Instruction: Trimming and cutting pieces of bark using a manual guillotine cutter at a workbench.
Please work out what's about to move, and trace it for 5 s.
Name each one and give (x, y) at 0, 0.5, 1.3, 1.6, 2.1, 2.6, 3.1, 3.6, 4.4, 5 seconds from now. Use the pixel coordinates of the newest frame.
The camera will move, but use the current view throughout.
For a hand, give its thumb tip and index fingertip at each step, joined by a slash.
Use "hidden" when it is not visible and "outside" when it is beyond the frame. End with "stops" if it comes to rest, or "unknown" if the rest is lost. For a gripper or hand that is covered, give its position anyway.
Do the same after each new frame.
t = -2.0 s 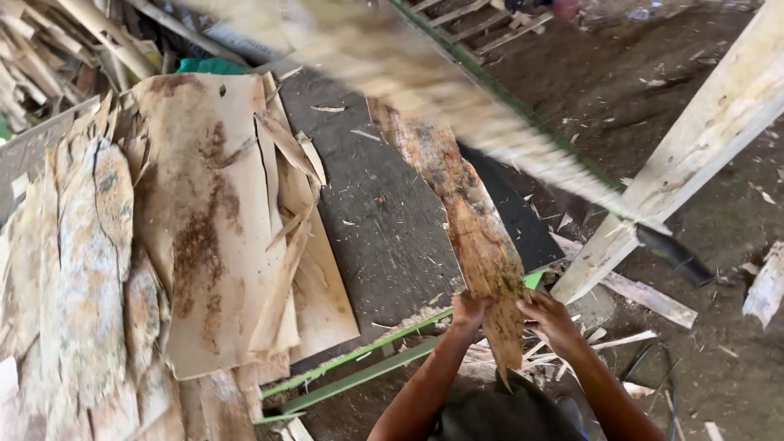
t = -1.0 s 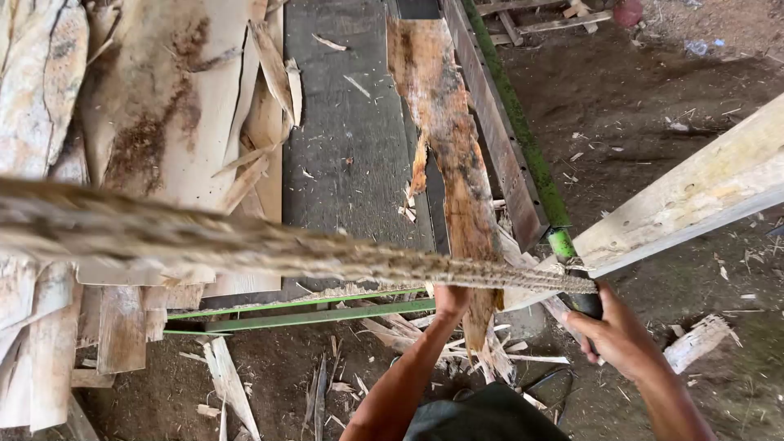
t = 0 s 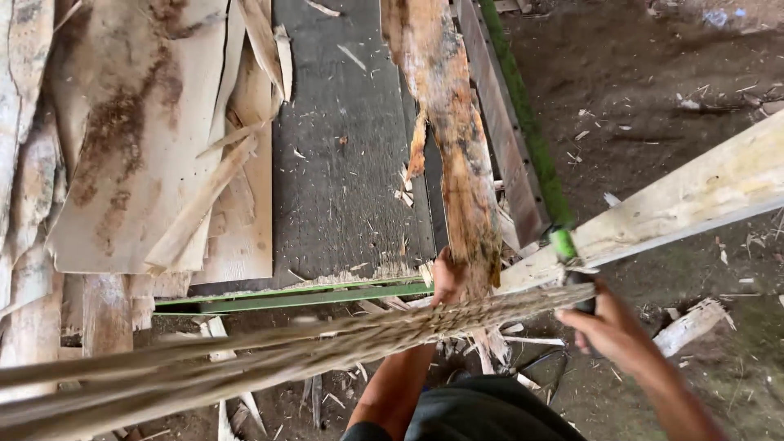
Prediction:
long tapered orange-brown bark strip: (456, 135) (455, 148) (431, 139) (427, 128) (402, 196) (391, 200) (377, 199) (283, 225) (273, 228) (268, 230)
green guillotine blade arm with black handle: (518, 135) (491, 153) (510, 147) (512, 137) (519, 146) (540, 170) (540, 170) (533, 177) (530, 174) (508, 181)
braided rope: (306, 347) (355, 387) (312, 380) (310, 381) (330, 409) (429, 372) (429, 372) (468, 330) (444, 332) (385, 368)
left hand: (464, 263)/(457, 244) (459, 254)/(459, 241) (476, 262)/(443, 234) (444, 248)/(436, 235) (424, 273)/(425, 264) (418, 256)/(422, 251) (394, 224)/(391, 211) (345, 238)/(336, 233) (336, 222)/(333, 220) (339, 229)/(342, 228)
right hand: (559, 309)/(564, 283) (522, 320)/(530, 304) (540, 318)/(557, 296) (540, 321)/(556, 300) (545, 319)/(562, 295) (524, 337)/(523, 316) (540, 341)/(539, 330) (568, 301)/(565, 286) (563, 316)/(576, 280) (525, 325)/(540, 300)

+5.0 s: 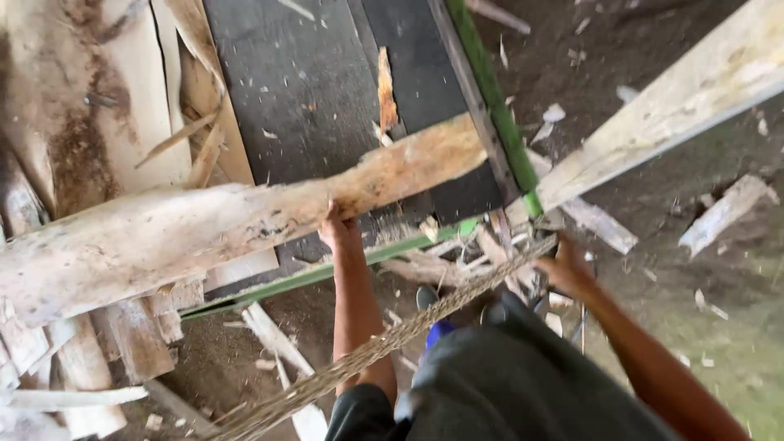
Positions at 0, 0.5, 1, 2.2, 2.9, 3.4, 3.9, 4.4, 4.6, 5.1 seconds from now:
long tapered orange-brown bark strip: (257, 220) (272, 230) (305, 203) (292, 180) (366, 167) (410, 131) (426, 105) (419, 99) (422, 105) (423, 112)
green guillotine blade arm with black handle: (492, 110) (486, 109) (499, 83) (504, 91) (501, 99) (499, 90) (502, 74) (489, 89) (493, 95) (494, 106)
braided rope: (386, 343) (245, 396) (168, 333) (229, 429) (201, 421) (275, 413) (405, 346) (418, 315) (429, 307) (415, 310)
left hand: (329, 203)/(332, 200) (336, 214)/(346, 217) (309, 226)/(299, 224) (242, 127)/(238, 127) (384, 273)/(375, 261) (412, 240)/(406, 222) (431, 183)/(426, 177) (426, 173)/(422, 160) stops
right hand: (537, 258)/(548, 229) (538, 254)/(548, 230) (553, 234)/(564, 223) (557, 248)/(575, 224) (550, 244)/(557, 229) (552, 247)/(560, 222) (570, 242)/(569, 220) (551, 251)/(563, 219) stops

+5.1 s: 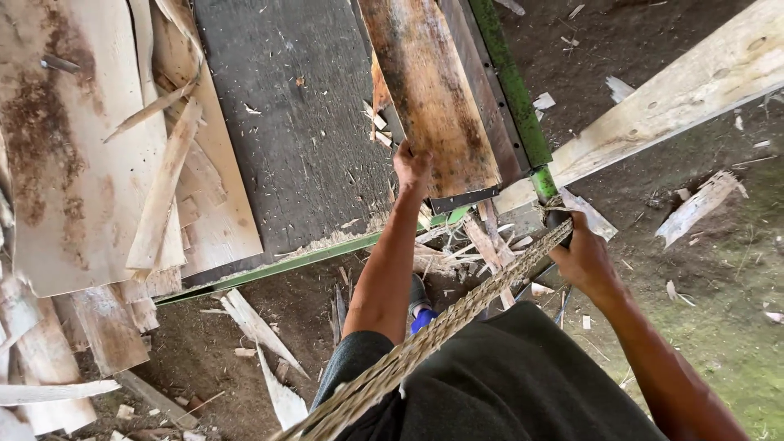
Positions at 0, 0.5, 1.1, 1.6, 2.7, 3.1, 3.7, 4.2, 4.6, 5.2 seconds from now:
long tapered orange-brown bark strip: (429, 92) (425, 82) (405, 87) (406, 91) (289, 125) (287, 188) (345, 189) (350, 182) (356, 202) (387, 197)
green guillotine blade arm with black handle: (510, 92) (498, 90) (492, 60) (499, 57) (493, 45) (498, 71) (502, 90) (504, 91) (513, 91) (505, 99)
braided rope: (429, 337) (427, 335) (418, 326) (287, 343) (251, 279) (251, 283) (270, 316) (273, 322) (313, 360) (412, 343)
left hand: (428, 155)/(424, 140) (424, 160)/(422, 142) (410, 201)/(408, 183) (412, 201)/(407, 186) (254, 291)/(254, 278) (186, 392)/(200, 379) (207, 402)/(204, 345) (253, 287)/(262, 273) (294, 253)/(300, 249) (370, 224)/(371, 218)
right hand: (555, 245)/(569, 216) (531, 253)/(542, 230) (546, 252)/(557, 222) (547, 246)/(562, 219) (548, 251)/(557, 237) (548, 248)/(558, 239) (545, 251)/(556, 227) (547, 249)/(558, 240) (554, 250)/(563, 240) (555, 254)/(561, 222)

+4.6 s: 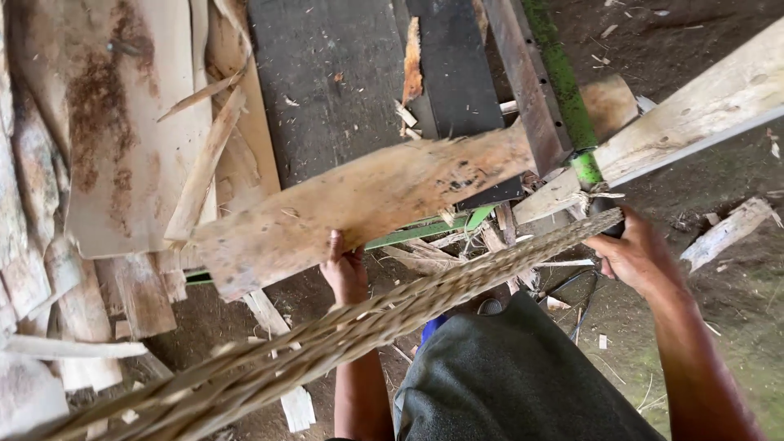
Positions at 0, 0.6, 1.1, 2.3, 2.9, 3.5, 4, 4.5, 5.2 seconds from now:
long tapered orange-brown bark strip: (392, 190) (420, 188) (320, 176) (352, 185) (428, 110) (450, 115) (457, 105) (458, 105) (397, 96)
green guillotine blade arm with black handle: (551, 86) (543, 94) (548, 84) (539, 68) (545, 82) (548, 80) (547, 84) (545, 83) (548, 76)
braided rope: (343, 337) (442, 325) (311, 319) (288, 259) (298, 216) (315, 277) (328, 264) (326, 267) (464, 18)
left hand: (331, 235)/(336, 231) (403, 213)/(403, 209) (330, 229)/(327, 216) (294, 237)/(302, 217) (496, 242)/(495, 243) (442, 226)/(457, 220) (457, 190)/(446, 176) (456, 178)/(449, 171) (418, 229)/(413, 215)
right hand: (588, 238)/(596, 230) (589, 242)/(595, 212) (581, 234)/(589, 221) (579, 244)/(585, 236) (581, 236)/(590, 233) (584, 237)/(591, 229) (580, 233)/(592, 207) (579, 232)/(589, 210) (586, 214)/(623, 179)

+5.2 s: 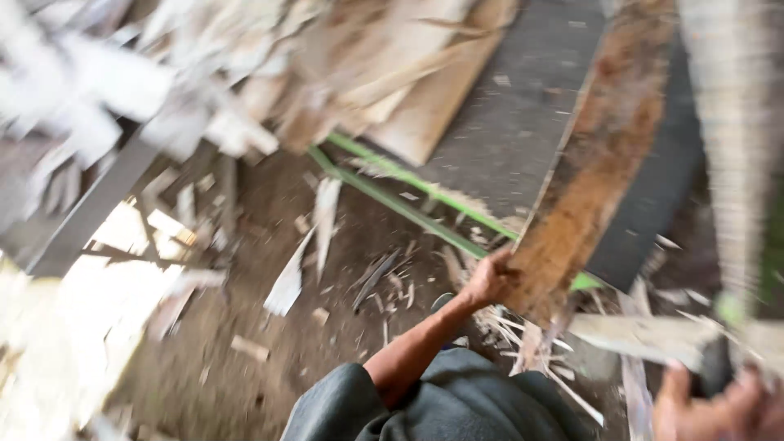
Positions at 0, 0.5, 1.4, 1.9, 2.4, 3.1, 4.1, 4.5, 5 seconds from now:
long tapered orange-brown bark strip: (600, 159) (360, 123) hidden hidden hidden hidden hidden hidden hidden
wide ragged bark piece with black spots: outside outside outside outside outside outside (397, 39) (474, 39) (481, 96)
long thin pale bark strip: hidden hidden hidden hidden hidden outside outside outside (386, 7)
left hand: (511, 261)/(515, 249) (391, 225)/(386, 210) (315, 146)/(324, 146) (298, 100)/(309, 102) (297, 63)/(302, 66) (287, 51)/(297, 61) (304, 78)/(296, 66) (278, 66)/(279, 44) (280, 76)/(287, 81)
right hand: (675, 373)/(743, 376) (505, 290)/(513, 269) (405, 295)/(412, 285) (430, 307)/(434, 299) (420, 253)/(426, 248) (330, 33)/(339, 45) (358, 61)/(366, 47) (430, 79)/(440, 61) (441, 194)/(466, 191)

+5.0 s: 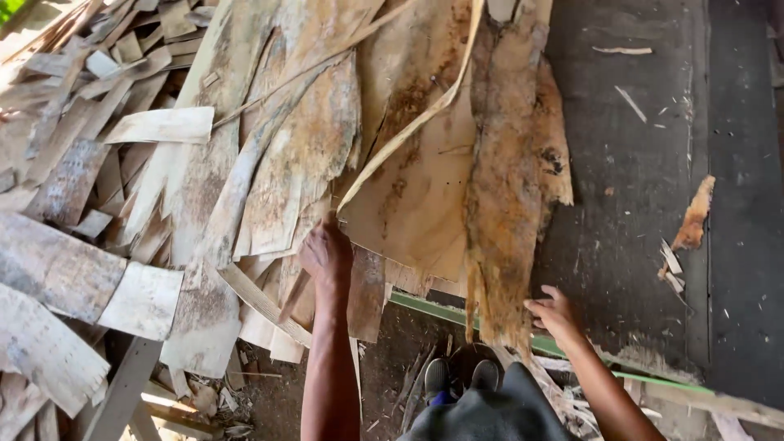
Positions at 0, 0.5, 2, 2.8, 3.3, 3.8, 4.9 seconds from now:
green guillotine blade arm with black handle: hidden hidden outside outside outside outside (772, 280)
braided rope: hidden hidden hidden (570, 161) (582, 386) outside outside
wide ragged bark piece with black spots: (508, 172) (516, 177) (470, 161) stops
long thin pale bark strip: (423, 116) (435, 135) (390, 153) stops
narrow mottled orange-grey bark piece: hidden hidden (661, 248) (722, 256) (765, 240) (753, 247) (749, 239)
left hand: (325, 222)/(331, 224) (354, 215)/(358, 198) (642, 351)/(634, 331) (643, 373)/(641, 367) (694, 349)/(689, 343) (696, 341)/(690, 334) (690, 338)/(685, 332)
right hand: (524, 299)/(542, 285) (475, 315)/(526, 282) (634, 410)/(626, 384) outside/(703, 424) outside outside outside

